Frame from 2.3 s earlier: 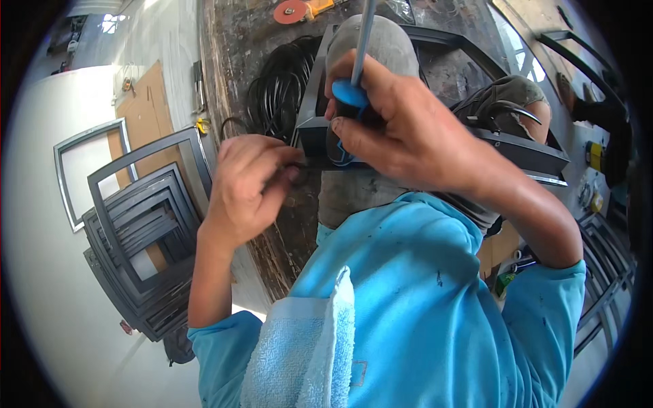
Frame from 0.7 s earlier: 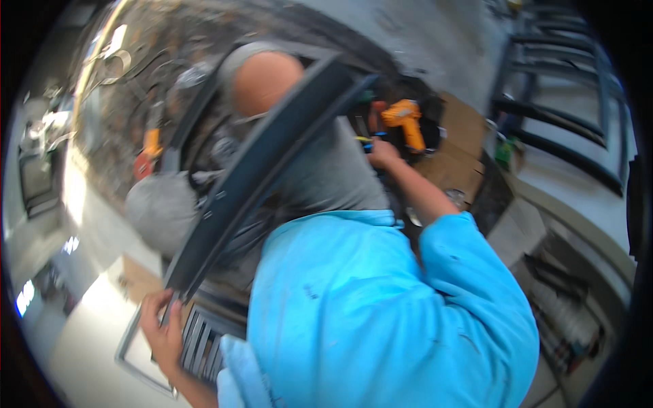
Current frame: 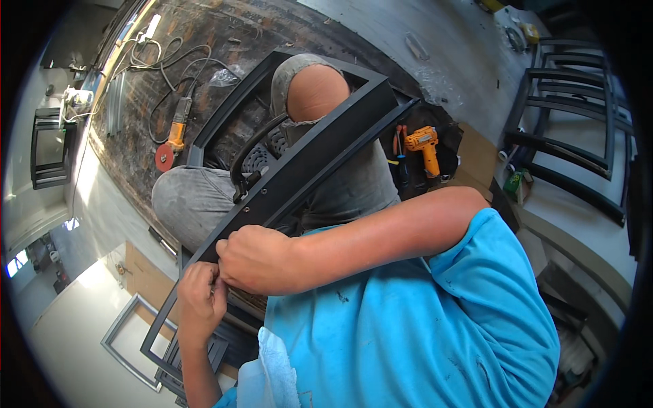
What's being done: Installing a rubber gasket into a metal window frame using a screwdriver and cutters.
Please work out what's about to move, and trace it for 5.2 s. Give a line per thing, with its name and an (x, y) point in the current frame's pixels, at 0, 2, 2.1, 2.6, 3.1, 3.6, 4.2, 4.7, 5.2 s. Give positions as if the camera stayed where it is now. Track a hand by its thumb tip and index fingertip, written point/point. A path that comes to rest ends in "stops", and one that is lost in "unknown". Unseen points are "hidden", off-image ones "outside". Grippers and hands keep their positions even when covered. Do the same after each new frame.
dark metal window frame with handle: (291, 175) (291, 169) (291, 164) (281, 169) (253, 214) (247, 219) (219, 98) (157, 44) (247, 42)
yellow and blue handled snips: (390, 161) (390, 161) (390, 161) (390, 161) (390, 161) (390, 161) (390, 161) (390, 161) (373, 147)
black rubber gasket strip: (217, 277) (315, 183) (320, 178) (340, 160) (260, 236) (205, 288) (183, 263) (122, 226) (248, 215)
left hand: (219, 282)/(216, 277) (301, 203)/(299, 195) (306, 198)/(303, 191) (324, 180)/(325, 175) (243, 257)/(234, 244) (208, 296)/(198, 289) (181, 271)/(175, 265) (88, 215)/(81, 201) (248, 219)/(231, 209)
right hand: (243, 280)/(250, 268) (340, 179)/(332, 166) (345, 174)/(338, 162) (360, 163)/(342, 150) (447, 90)/(441, 70) (414, 51)/(390, 54) outside (367, 190)/(369, 181) (348, 185)/(355, 174)

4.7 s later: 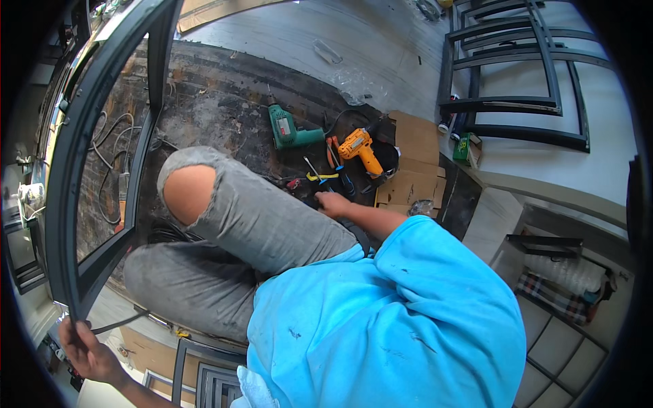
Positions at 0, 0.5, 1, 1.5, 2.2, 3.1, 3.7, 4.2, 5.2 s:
dark metal window frame with handle: (77, 143) (139, 137) (230, 145) (231, 182) (230, 203) (228, 176) (235, 180) (239, 180) (245, 165)
yellow and blue handled snips: (306, 181) (302, 182) (318, 154) (334, 150) (373, 289) (321, 353) (310, 349) (376, 316) (381, 188)
black rubber gasket strip: (107, 327) (198, 302) (200, 319) (215, 317) (288, 275) (312, 260) (312, 265) (210, 323) hidden
left hand: (77, 325)/(66, 315) (202, 300)/(184, 298) (281, 264)/(268, 265) (275, 263)/(272, 259) (285, 258)/(297, 259) (306, 252)/(307, 251) (306, 253)/(306, 255) (210, 326)/(207, 321) (247, 301)/(240, 300)
right hand: (318, 210)/(317, 200) (299, 210)/(303, 197) (324, 161)/(324, 150) (357, 157)/(341, 149) (424, 291)/(394, 242) (379, 358)/(385, 300) (374, 349)/(379, 293) (421, 319)/(409, 270) (336, 197)/(345, 170)

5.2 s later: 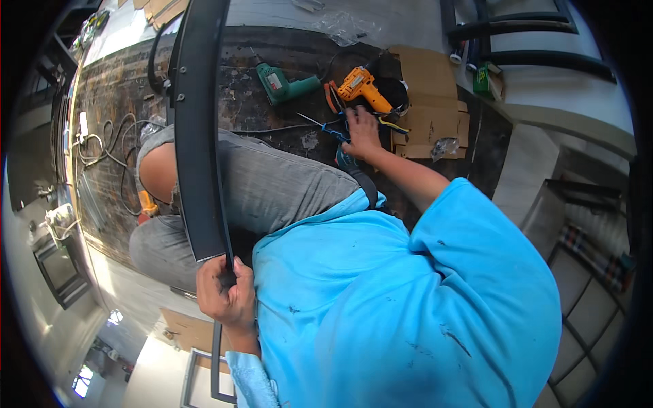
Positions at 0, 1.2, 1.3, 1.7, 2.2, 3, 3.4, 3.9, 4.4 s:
dark metal window frame with handle: (197, 122) (75, 129) (69, 134) (77, 148) (85, 151) (84, 147) (81, 157) (112, 168) (117, 165)
blue and black screwdriver: hidden (115, 174) (116, 179) (127, 202) (122, 214) (116, 213) (29, 279) (44, 292) (51, 286)
left hand: (233, 260)/(224, 260) (117, 226)/(111, 232) (124, 229)/(119, 236) (146, 243)/(135, 258) (150, 251)/(142, 269) (149, 253)/(144, 267) (147, 248)/(137, 264) (144, 256)/(140, 269) (150, 251)/(141, 270)
right hand: (348, 143)/(352, 114) (123, 193)/(95, 204) (130, 197)/(106, 213) (139, 209)/(119, 230) (144, 216)/(133, 236) (143, 219)/(135, 231) unknown

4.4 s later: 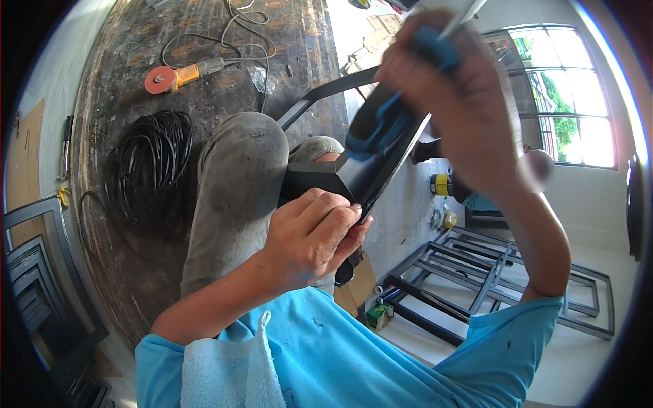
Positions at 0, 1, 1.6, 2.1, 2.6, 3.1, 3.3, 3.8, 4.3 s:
dark metal window frame with handle: (383, 163) (421, 82) (420, 84) (418, 78) (348, 167) (338, 177) (367, 180) (403, 77) (405, 75)
blue and black screwdriver: (413, 76) (366, 119) (367, 120) (368, 118) (398, 82) (369, 85) (378, 63) (350, 119) (349, 117)
left hand: (362, 223)/(355, 218) (355, 224)/(357, 220) (353, 221)/(355, 220) (351, 223)/(351, 218) (360, 226)/(357, 217) (349, 223)/(334, 223) (348, 220)/(330, 224) (347, 220)/(333, 219) (347, 220)/(335, 216)
right hand: (373, 102)/(373, 81) (363, 114)/(362, 95) (357, 115)/(356, 92) (354, 119)/(356, 94) (368, 127)/(364, 99) (350, 143)/(345, 113) (341, 137)/(340, 111) (342, 150)/(334, 117) (349, 163)/(344, 135)

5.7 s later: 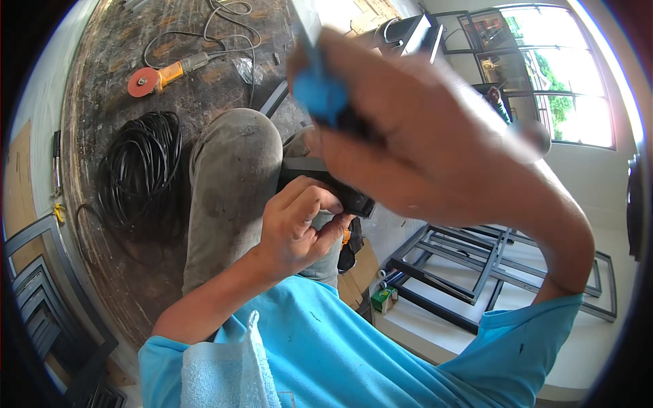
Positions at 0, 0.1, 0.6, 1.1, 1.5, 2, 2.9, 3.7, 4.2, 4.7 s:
dark metal window frame with handle: (337, 184) (405, 66) (359, 137) (337, 145) (373, 96) (353, 91) (325, 85) (385, 33) (300, 170) (281, 196)
blue and black screwdriver: (322, 97) (323, 121) (445, 67) (438, 86) (434, 143) hidden hidden hidden hidden (304, 202)
left hand: (347, 214)/(335, 213) (345, 213)/(335, 212) (357, 219)/(357, 213) (349, 224)/(345, 210) (317, 195)/(335, 167) (289, 103)/(288, 55) (278, 204)/(288, 126) (278, 45)/(288, 13) (218, 203)/(225, 159) (203, 231)/(209, 188)
right hand: (326, 144)/(322, 114) (324, 153)/(322, 117) (414, 77)/(404, 36) (425, 122)/(419, 66) (425, 136)/(429, 118) (421, 39)/(420, 38) (356, 155)/(382, 133) (450, 89)/(454, 65) (351, 165)/(360, 133) (319, 266)/(318, 267)

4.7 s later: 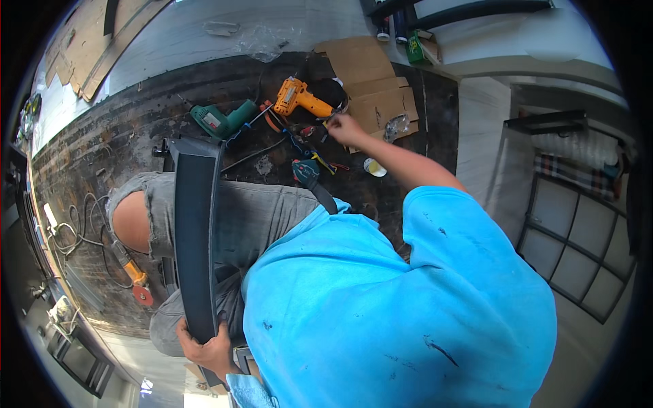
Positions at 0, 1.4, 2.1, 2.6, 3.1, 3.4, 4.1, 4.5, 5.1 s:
dark metal window frame with handle: (196, 235) (207, 238) (150, 252) stops
blue and black screwdriver: (240, 131) (241, 134) (388, 155) (382, 130) (203, 119) (145, 188) (226, 82) (269, 56) (332, 19)
small patterned paper cup: (374, 166) (374, 166) (373, 166) (371, 152) (144, 308) (132, 339) (138, 296) (135, 280) (138, 276)
left hand: (219, 321)/(188, 319) (218, 324)/(176, 312) (203, 308)/(134, 292) (205, 293)/(154, 277) (243, 242)/(157, 190) (217, 252)/(159, 219) (205, 245)/(152, 219) (211, 223)/(160, 193) (202, 234)/(151, 213)
right hand: (326, 128)/(328, 126) (263, 138)/(249, 122) (382, 167)/(392, 159) (385, 146)/(388, 135) (237, 136)/(204, 113) (182, 213)/(140, 184) (184, 57)/(184, 15) (253, 16)/outside outside

